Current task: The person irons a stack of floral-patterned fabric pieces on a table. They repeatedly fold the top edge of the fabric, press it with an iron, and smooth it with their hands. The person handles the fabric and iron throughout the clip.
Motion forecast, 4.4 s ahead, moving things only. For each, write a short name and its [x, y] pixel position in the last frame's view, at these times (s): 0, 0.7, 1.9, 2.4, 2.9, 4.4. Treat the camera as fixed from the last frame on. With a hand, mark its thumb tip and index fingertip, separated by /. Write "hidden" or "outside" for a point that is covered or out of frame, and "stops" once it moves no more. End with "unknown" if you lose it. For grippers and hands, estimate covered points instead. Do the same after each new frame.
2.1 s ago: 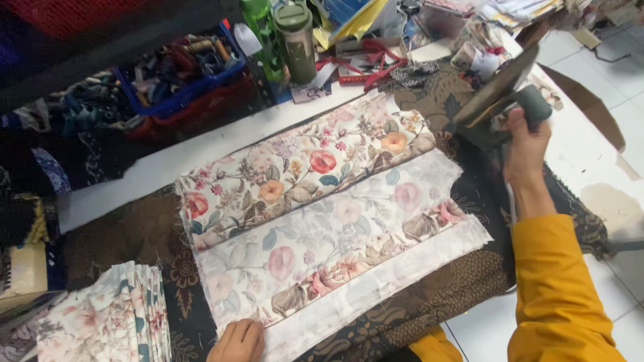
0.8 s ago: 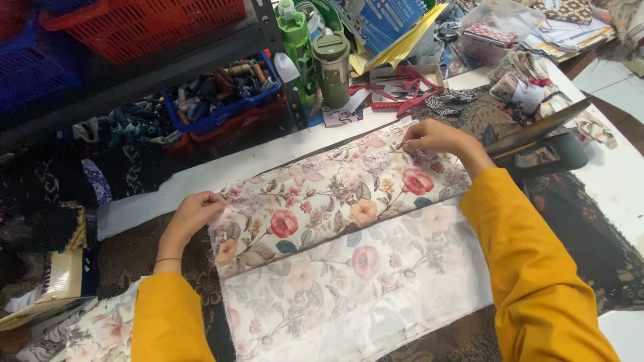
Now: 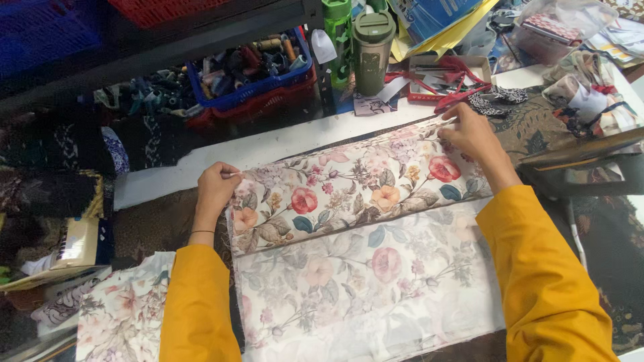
left hand: [240, 176]/[234, 172] [295, 197]/[290, 174] outside/[393, 346] outside outside/[358, 348] [486, 361]/[493, 307]
right hand: [440, 133]/[447, 118] [411, 164]/[413, 146] [456, 328]/[452, 302] outside/[440, 354] [500, 328]/[494, 315] [536, 296]/[543, 275]

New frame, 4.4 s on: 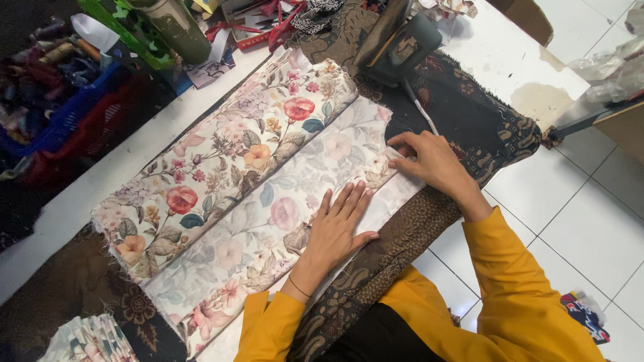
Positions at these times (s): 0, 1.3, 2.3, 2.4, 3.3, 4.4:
left hand: [378, 236]/[368, 191] [233, 326]/[228, 308] outside/[179, 354] outside/[177, 355] outside/[171, 359] [258, 299]/[276, 274]
right hand: [392, 164]/[393, 144] [356, 246]/[335, 208] [365, 232]/[351, 200] [364, 232]/[351, 200] [360, 237]/[345, 204] [364, 249]/[342, 208]

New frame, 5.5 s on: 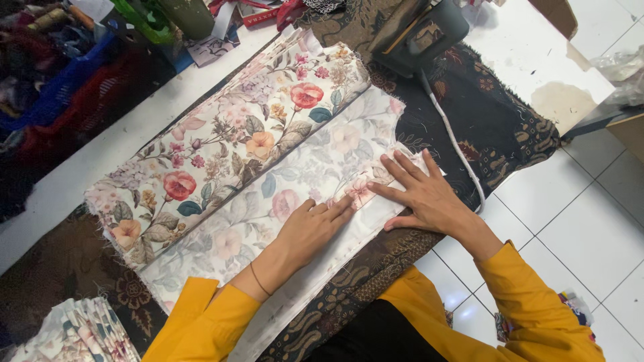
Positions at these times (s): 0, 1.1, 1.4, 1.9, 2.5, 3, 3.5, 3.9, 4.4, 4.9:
grey electric clothes iron: [421, 35] [408, 163] [395, 168] [340, 198] [354, 197] [356, 195] [360, 193] [365, 191] [347, 197] [280, 239]
floral fabric piece: [282, 206] [281, 211] [285, 207] [288, 209] [281, 212] [277, 215] [279, 215] [278, 216] [274, 214] [268, 211]
left hand: [320, 231]/[349, 205] [324, 231]/[355, 203] [309, 234]/[324, 219] [277, 270]/[260, 240] [205, 340]/[195, 313] [191, 357]/[181, 333] [191, 357]/[183, 335] [188, 361]/[180, 340] [185, 356]/[175, 337] [186, 355]/[174, 335]
right hand: [386, 232]/[368, 185] [404, 179]/[413, 149] [396, 190]/[403, 162] [351, 220]/[346, 194] [365, 209]/[359, 187] [368, 207]/[357, 189] [376, 206]/[366, 187] [379, 203]/[370, 185] [363, 208]/[357, 185] [285, 262]/[287, 227]

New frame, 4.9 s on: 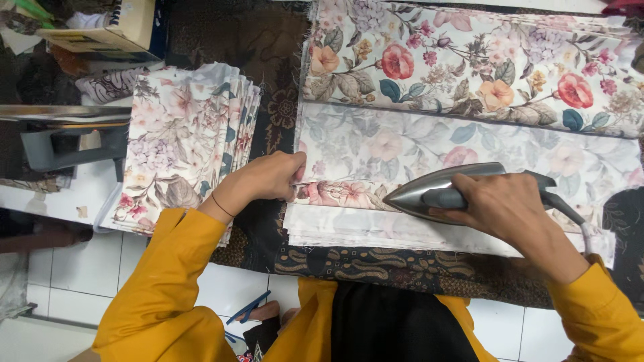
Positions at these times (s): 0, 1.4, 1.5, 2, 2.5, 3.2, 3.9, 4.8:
grey electric clothes iron: [451, 196] [331, 185] [332, 185] [402, 192] [420, 186] [584, 224] outside outside
floral fabric piece: [453, 161] [452, 164] [452, 164] [452, 164] [452, 164] [452, 164] [448, 167] [472, 92]
left hand: [291, 196]/[295, 174] [258, 193]/[268, 172] [264, 195]/[272, 175] [306, 206]/[303, 203] [319, 203]/[320, 201] [313, 208]/[313, 201] [314, 193]/[316, 187] [351, 20]/[347, 6]
right hand: [437, 216]/[466, 193] [308, 206]/[330, 183] [311, 204]/[330, 182] [383, 215]/[401, 190] [403, 210]/[420, 187] [566, 234]/[598, 223] outside [643, 57]/outside

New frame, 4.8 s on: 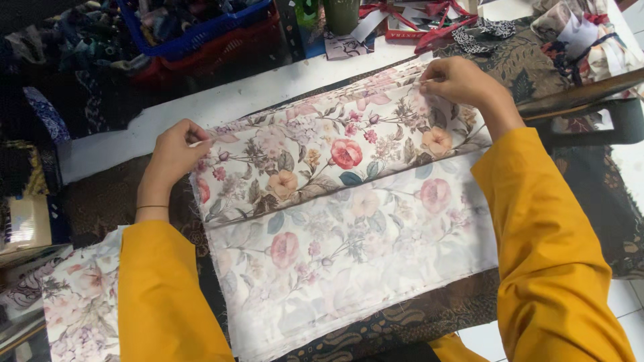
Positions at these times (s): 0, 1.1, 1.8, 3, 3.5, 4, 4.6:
floral fabric piece: [337, 153] [328, 140] stops
floral fabric piece: [357, 256] [357, 256] [361, 243] [353, 219] [346, 221] [345, 224] [360, 216]
left hand: [209, 146]/[201, 137] [335, 255]/[333, 245] [359, 294]/[354, 293] [325, 274]/[312, 247] [468, 295]/[466, 229] [465, 307]/[462, 240] [375, 257]/[368, 233]
right hand: [424, 91]/[425, 81] [427, 182]/[426, 173] [428, 284]/[424, 263] [493, 219]/[501, 212] [500, 219]/[507, 212] [510, 225]/[516, 210] [444, 271]/[441, 234]

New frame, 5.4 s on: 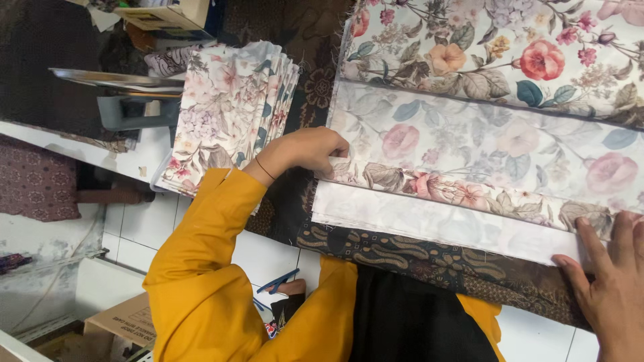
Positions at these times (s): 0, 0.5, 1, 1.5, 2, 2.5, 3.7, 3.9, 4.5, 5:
floral fabric piece: [498, 161] [498, 160] [499, 160] [501, 161] [503, 160] [498, 157] [520, 180] [517, 179] stops
left hand: [327, 176]/[339, 158] [329, 174]/[337, 155] [322, 176]/[332, 156] [317, 179]/[329, 157] [319, 179]/[329, 158] [320, 171]/[327, 156] [426, 209]/[454, 203] [456, 222]/[479, 218] [503, 272]/[521, 224] [520, 273]/[534, 228]
right hand: [560, 259]/[589, 234] [561, 259]/[587, 234] [560, 256]/[588, 230] [562, 256]/[589, 228] [562, 257]/[590, 229] [559, 256]/[586, 227] [565, 276]/[593, 239] [565, 277]/[595, 240] [549, 284]/[585, 235] [551, 288]/[589, 239]

